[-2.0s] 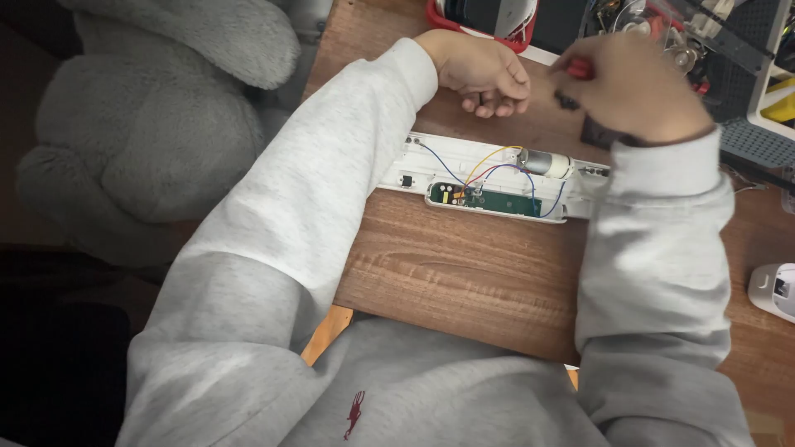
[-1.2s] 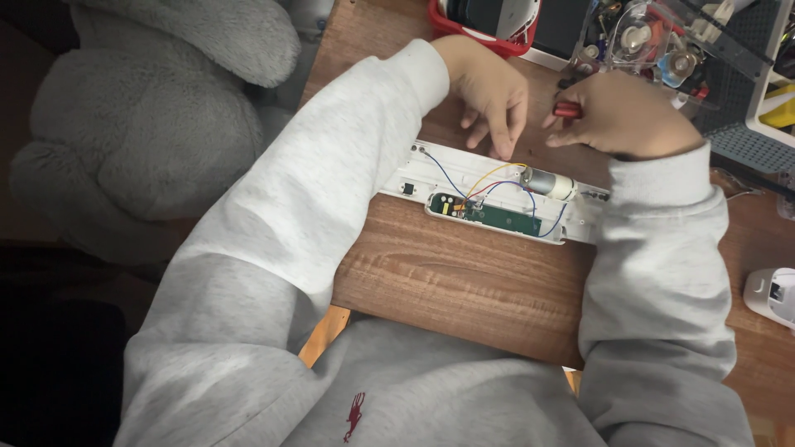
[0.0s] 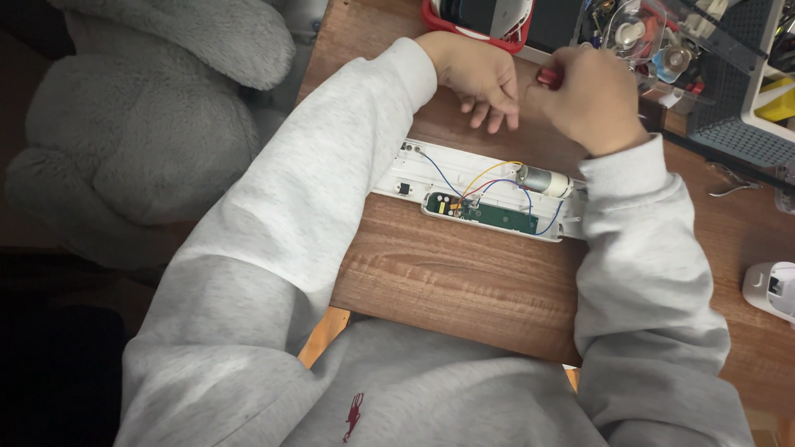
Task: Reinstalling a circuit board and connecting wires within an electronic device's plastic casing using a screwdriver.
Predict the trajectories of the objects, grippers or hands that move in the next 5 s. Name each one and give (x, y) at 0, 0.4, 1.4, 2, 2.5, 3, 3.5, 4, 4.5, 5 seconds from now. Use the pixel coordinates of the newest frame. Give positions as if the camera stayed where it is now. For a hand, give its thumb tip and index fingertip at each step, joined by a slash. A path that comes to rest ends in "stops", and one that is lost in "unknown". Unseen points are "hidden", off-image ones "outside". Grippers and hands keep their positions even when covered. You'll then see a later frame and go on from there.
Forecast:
red-handled screwdriver: (548, 77) (546, 76) (551, 79) (442, 185) (410, 201) (528, 103) (572, 65) (568, 74) (570, 72) (575, 68)
small black switch component: (404, 189) (404, 189) (404, 189) (404, 189) (447, 151) (492, 112) (540, 71) (531, 79) (534, 74) (535, 73)
left hand: (518, 115)/(510, 132) (526, 105)/(517, 125) (527, 106)/(511, 127) (531, 103)/(503, 122) (519, 118)/(509, 140) (479, 107)/(501, 116) (523, 94)/(507, 90) (525, 99)/(504, 98) (538, 87)/(512, 101) (534, 88)/(511, 105)
right hand: (538, 91)/(545, 90) (526, 87)/(550, 105) (541, 93)/(562, 111) (425, 193)/(408, 167) (412, 185)/(414, 192) (478, 106)/(491, 110) (548, 76)/(544, 60) (530, 89)/(531, 70) (541, 73)/(530, 70) (546, 72)/(537, 65)

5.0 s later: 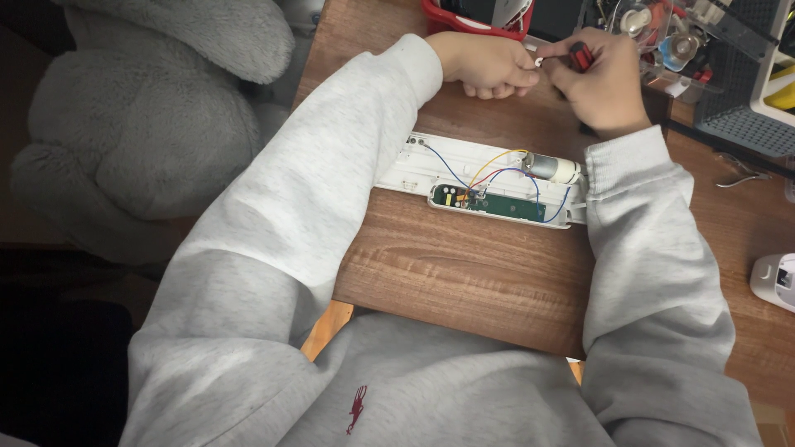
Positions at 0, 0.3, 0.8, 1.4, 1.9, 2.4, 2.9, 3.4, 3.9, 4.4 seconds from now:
red-handled screwdriver: (581, 56) (587, 56) (588, 60) (584, 65) (584, 68) (575, 75) (561, 83) (562, 80) stops
right hand: (551, 61)/(542, 54) (556, 61)/(548, 44) (555, 68)/(553, 57) (555, 77)/(550, 61) (550, 76)/(548, 65) (549, 81)/(546, 70) (533, 86)/(539, 71) (551, 80)/(538, 64) stops

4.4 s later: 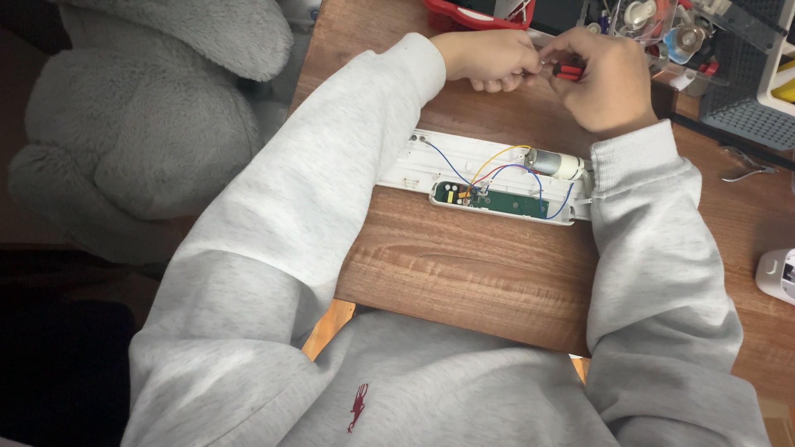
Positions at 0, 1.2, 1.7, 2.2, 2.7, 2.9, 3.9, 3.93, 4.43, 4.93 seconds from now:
red-handled screwdriver: (569, 72) (605, 51) (602, 45) (602, 43) (609, 41) (605, 44) (620, 43) (620, 43) (628, 41) (627, 39)
small black switch component: (547, 66) (561, 52) (563, 46) (564, 47) (568, 44) (569, 44) (572, 43) (572, 43) (578, 31) (572, 18)
left hand: (537, 72)/(527, 84) (537, 70)/(527, 89) (535, 79)/(524, 96) (547, 64)/(539, 79) (551, 63)/(545, 68) (557, 59)/(549, 63) (560, 51)/(554, 59) (560, 51)/(555, 58) (575, 40)/(560, 49) unknown
right hand: (554, 72)/(542, 55) (572, 50)/(565, 26) (571, 49)/(560, 33) (573, 47)/(560, 38) (576, 45)/(563, 34) (571, 45)/(565, 44) (581, 32)/(589, 30) (581, 32)/(589, 30) (585, 27)/(591, 27) (585, 27)/(588, 26)

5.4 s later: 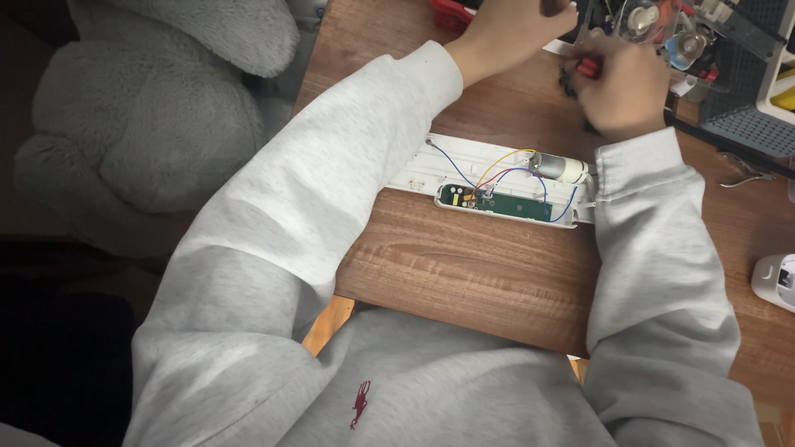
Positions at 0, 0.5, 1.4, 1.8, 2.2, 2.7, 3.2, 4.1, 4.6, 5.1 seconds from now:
red-handled screwdriver: (588, 68) (575, 75) (571, 77) (570, 76) (569, 79) (568, 80) (571, 78) (567, 77) (576, 68) (611, 56)
right hand: (575, 63)/(571, 53) (572, 80)/(561, 64) (568, 82)/(555, 63) (567, 82)/(555, 64) (565, 86)/(557, 62) (560, 82)/(553, 62) (554, 81)/(553, 62) (548, 80)/(549, 61) (575, 74)/(561, 50) (595, 32)/(591, 27)

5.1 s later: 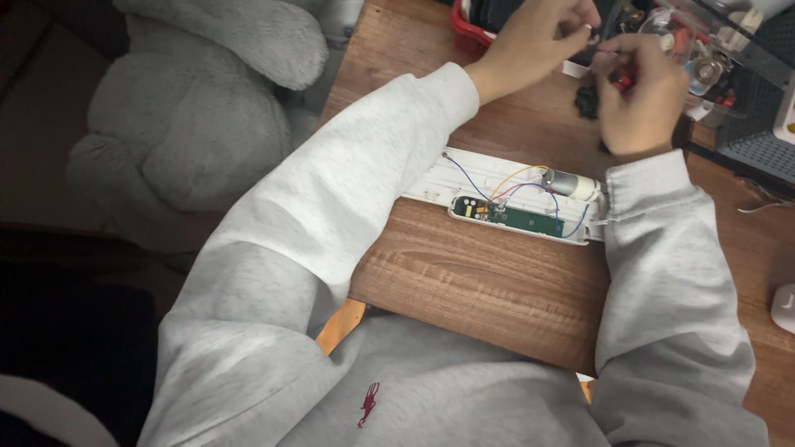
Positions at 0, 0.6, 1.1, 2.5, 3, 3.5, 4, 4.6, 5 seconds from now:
red-handled screwdriver: (624, 81) (636, 78) (637, 78) (632, 77) (677, 83) (649, 96) (615, 112) (621, 112) (615, 108)
small black switch component: (593, 32) (597, 34) (602, 39) (611, 43) (631, 88) (612, 98) (583, 121) (595, 123) (590, 123)
left hand: (588, 31)/(591, 29) (597, 37)/(597, 38) (599, 40)/(604, 41) (605, 46)/(614, 48) (609, 60)/(603, 58) (599, 62)/(596, 64) (597, 61)/(594, 65) (592, 69)/(589, 72) (523, 154)/(527, 150)
right hand: (609, 58)/(605, 53) (622, 49)/(616, 46) (619, 50)/(613, 47) (607, 55)/(617, 45) (639, 89)/(654, 72) (618, 109)/(626, 96) (589, 129)/(597, 114) (602, 129)/(614, 108) (604, 117)/(591, 96)

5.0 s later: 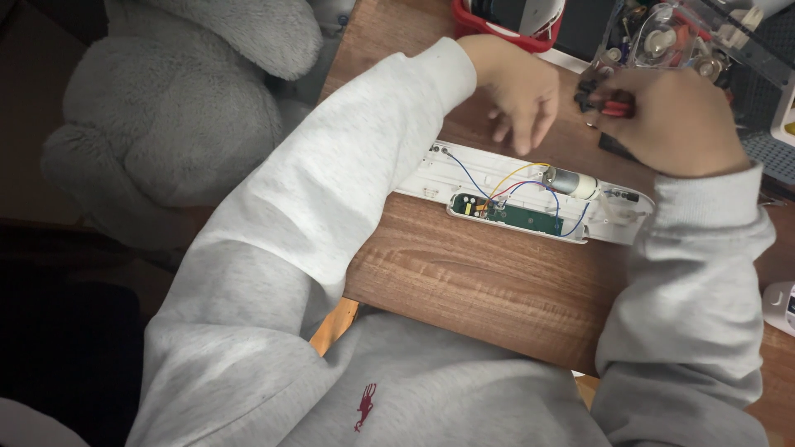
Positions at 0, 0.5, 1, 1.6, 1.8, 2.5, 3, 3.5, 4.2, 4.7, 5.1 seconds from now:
red-handled screwdriver: (616, 108) (572, 117) (570, 110) (548, 103) (541, 96) (548, 96) stops
white plastic device casing with circuit board, motor and wires: (519, 195) (519, 196) (530, 162) (521, 152) stops
left hand: (523, 154)/(527, 150) (502, 164)/(513, 160) (515, 121)/(526, 126) (461, 104)/(479, 67) (458, 88)/(467, 72) (469, 83)/(490, 61) (483, 70)/(489, 70) (484, 69)/(486, 73) (481, 77)/(481, 79) (478, 73)/(486, 77) (477, 81)/(488, 74)
right hand: (605, 117)/(592, 95) (569, 125)/(549, 105) (546, 120)/(541, 115) (540, 114)/(566, 126) (540, 109)/(553, 122) (542, 107)/(552, 125) (543, 106)/(557, 123) (544, 107)/(551, 123) (540, 106)/(555, 123) (539, 106)/(555, 124) (538, 108)/(547, 125)

